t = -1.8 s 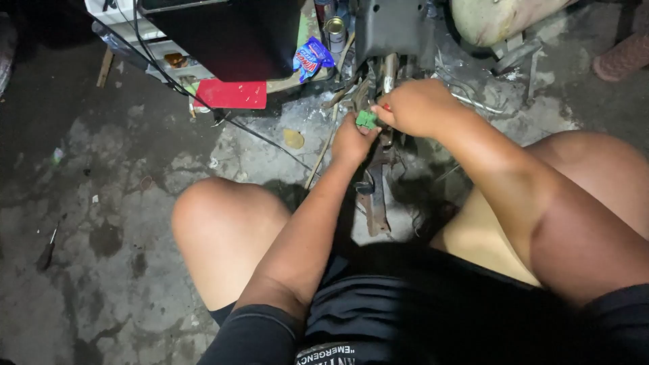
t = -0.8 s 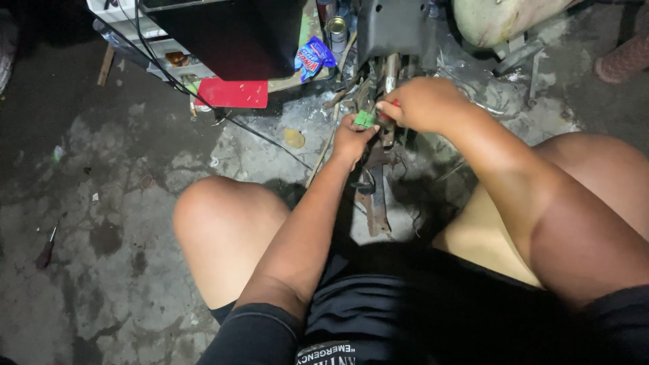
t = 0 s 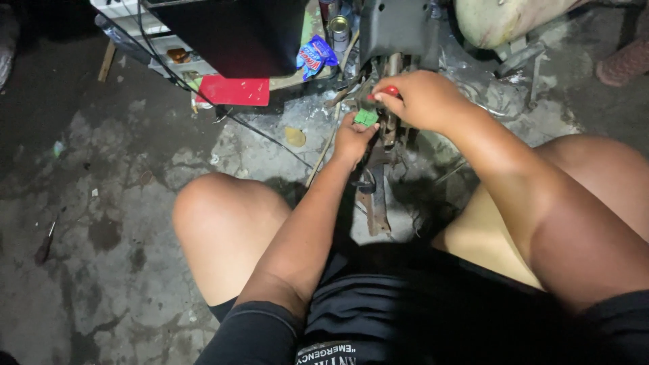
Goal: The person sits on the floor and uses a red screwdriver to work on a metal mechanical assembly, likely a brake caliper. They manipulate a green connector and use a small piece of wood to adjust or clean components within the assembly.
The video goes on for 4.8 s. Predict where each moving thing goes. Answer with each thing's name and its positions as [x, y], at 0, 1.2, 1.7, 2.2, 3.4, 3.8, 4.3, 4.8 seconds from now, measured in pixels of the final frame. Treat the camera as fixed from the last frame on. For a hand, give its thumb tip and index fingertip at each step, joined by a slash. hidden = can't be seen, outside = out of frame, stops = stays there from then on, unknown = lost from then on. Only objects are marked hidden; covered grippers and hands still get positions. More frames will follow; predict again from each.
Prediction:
small red-handled brush: [388, 92] [386, 95] [388, 96] [391, 97] [389, 100] [391, 102] [387, 103] [384, 108]
right hand: [380, 97]/[379, 96] [377, 100]/[377, 99] [380, 102]/[386, 104] [383, 102]/[385, 102] [382, 104]/[387, 109] [388, 108]/[395, 114] [380, 107]/[392, 117] [374, 114]/[375, 119]

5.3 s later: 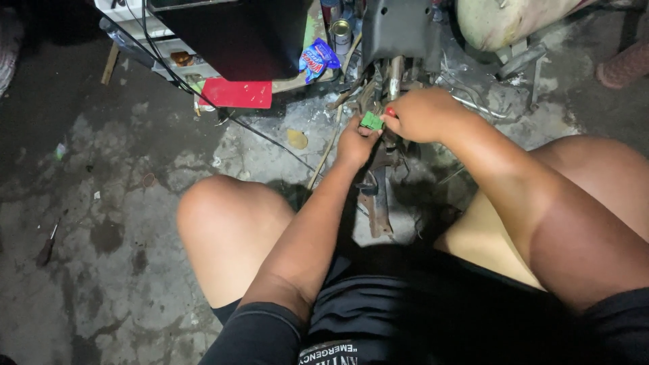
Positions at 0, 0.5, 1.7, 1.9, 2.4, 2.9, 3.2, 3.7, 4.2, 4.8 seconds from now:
small red-handled brush: [390, 112] [392, 112] [405, 121] [397, 98] [389, 102] [389, 109] [387, 108] stops
right hand: [386, 117]/[399, 127] [388, 116]/[395, 124] [396, 124]/[412, 136] [387, 102]/[395, 107] [380, 106]/[381, 108] [380, 113]/[381, 116] [376, 110]/[375, 110] [379, 112]/[382, 121] [375, 111]/[376, 114] [376, 108]/[374, 111]

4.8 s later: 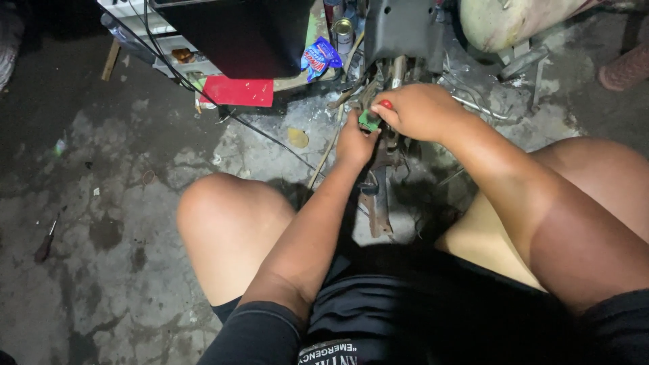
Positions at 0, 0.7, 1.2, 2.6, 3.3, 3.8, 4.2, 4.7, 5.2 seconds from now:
green plastic wire connector: [369, 122] [369, 122] [368, 121] [369, 120] [370, 120] [372, 122] [369, 118] [370, 99] [379, 96]
small red-handled brush: [385, 104] [386, 104] [387, 109] [387, 108] [387, 108] [383, 105] [389, 105] [402, 79] [401, 99]
left hand: [379, 131]/[364, 117] [378, 131]/[364, 118] [380, 130]/[365, 119] [379, 130]/[364, 116] [380, 131]/[365, 118] [381, 129]/[364, 117] [383, 129]/[365, 118] [383, 105]/[364, 87] [391, 106]/[376, 84]
right hand: [377, 106]/[375, 110] [375, 106]/[374, 109] [378, 112]/[377, 118] [375, 111]/[375, 114] [378, 110]/[377, 113] [374, 108]/[373, 112] [381, 108]/[380, 114] [403, 78]/[391, 73] [402, 109]/[388, 96]

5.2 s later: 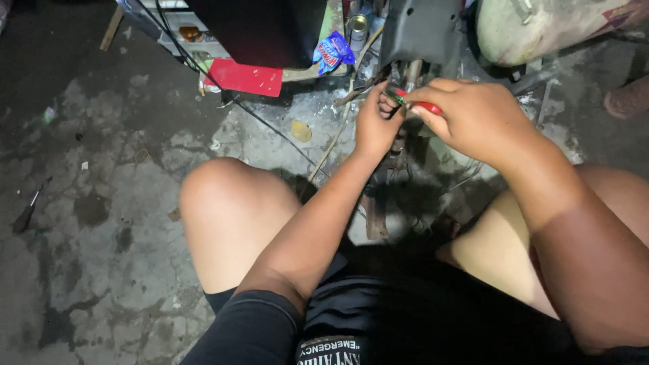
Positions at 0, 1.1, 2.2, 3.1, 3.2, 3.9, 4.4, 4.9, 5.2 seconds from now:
green plastic wire connector: [392, 97] [395, 94] [401, 99] [415, 97] [416, 99] [417, 90] [411, 94] stops
small red-handled brush: [421, 103] [430, 114] [433, 111] [460, 95] [463, 95] [499, 81] [463, 85] [466, 89] [458, 99]
left hand: [404, 108]/[391, 84] [407, 108]/[395, 84] [405, 109]/[395, 91] [425, 107]/[423, 86] [425, 106]/[426, 86] [428, 113]/[407, 91] [413, 104]/[400, 84] stops
right hand: [421, 113]/[407, 99] [429, 126]/[424, 110] [436, 121]/[417, 104] [466, 103]/[448, 89] [470, 101]/[453, 90] [508, 81]/[491, 79] [470, 90]/[452, 78] [480, 103]/[454, 85] [462, 109]/[446, 94]

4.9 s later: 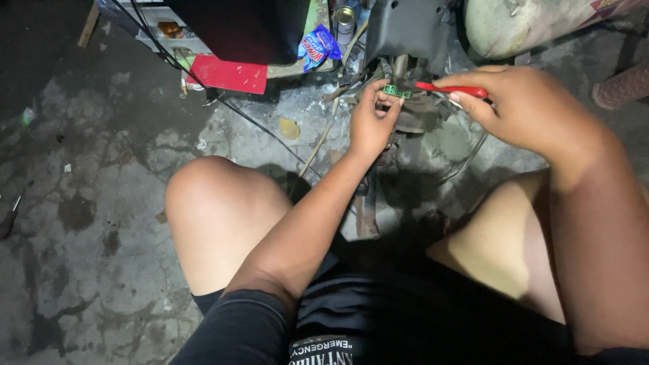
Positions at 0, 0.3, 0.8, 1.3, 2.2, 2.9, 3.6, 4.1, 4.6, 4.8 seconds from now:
green plastic wire connector: [396, 91] [395, 91] [399, 92] [400, 95] [377, 120] [371, 122] stops
small red-handled brush: [449, 89] [441, 99] [440, 95] [448, 87] [398, 103] [393, 99] [393, 101] stops
left hand: [400, 102]/[388, 82] [402, 102]/[389, 82] [403, 105]/[391, 84] [403, 106]/[391, 86] [387, 128]/[373, 121] [378, 135]/[363, 122] stops
right hand: [464, 104]/[438, 84] [445, 110]/[430, 94] [449, 107]/[428, 89] [452, 97]/[434, 79] [393, 107]/[387, 108] [386, 102]/[382, 101] [386, 106]/[385, 105] [381, 110]/[383, 112] [380, 112]/[378, 112] [383, 113]/[391, 118]

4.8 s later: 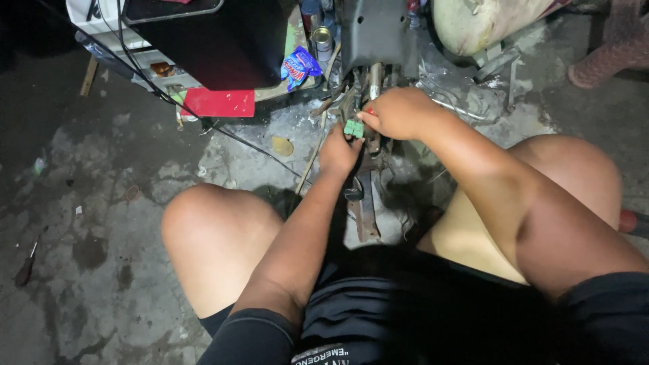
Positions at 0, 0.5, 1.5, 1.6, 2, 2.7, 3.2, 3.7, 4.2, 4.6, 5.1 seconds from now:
green plastic wire connector: [354, 129] [344, 125] [331, 124] stops
small red-handled brush: [369, 111] [376, 109] [377, 119] [377, 109] [379, 112] [393, 103] [397, 117] [388, 126] [381, 114] [387, 108] [393, 93]
left hand: [361, 141]/[347, 133] [351, 134]/[337, 122] [333, 133]/[333, 141] [338, 133]/[333, 140] [347, 137]/[332, 140] [381, 159]/[369, 149] [374, 151]/[369, 147] [370, 148]/[369, 148] [370, 148]/[371, 148] [375, 150]/[373, 151] [385, 160]/[378, 159]
right hand: [362, 118]/[372, 122] [368, 113]/[370, 114] [369, 112]/[383, 124] [366, 112]/[373, 115] [369, 117]/[378, 122] [385, 102]/[385, 102] [390, 117]/[391, 119] [381, 130]/[387, 135] [373, 119]/[380, 126] [377, 111]/[381, 114] [385, 94]/[388, 91]

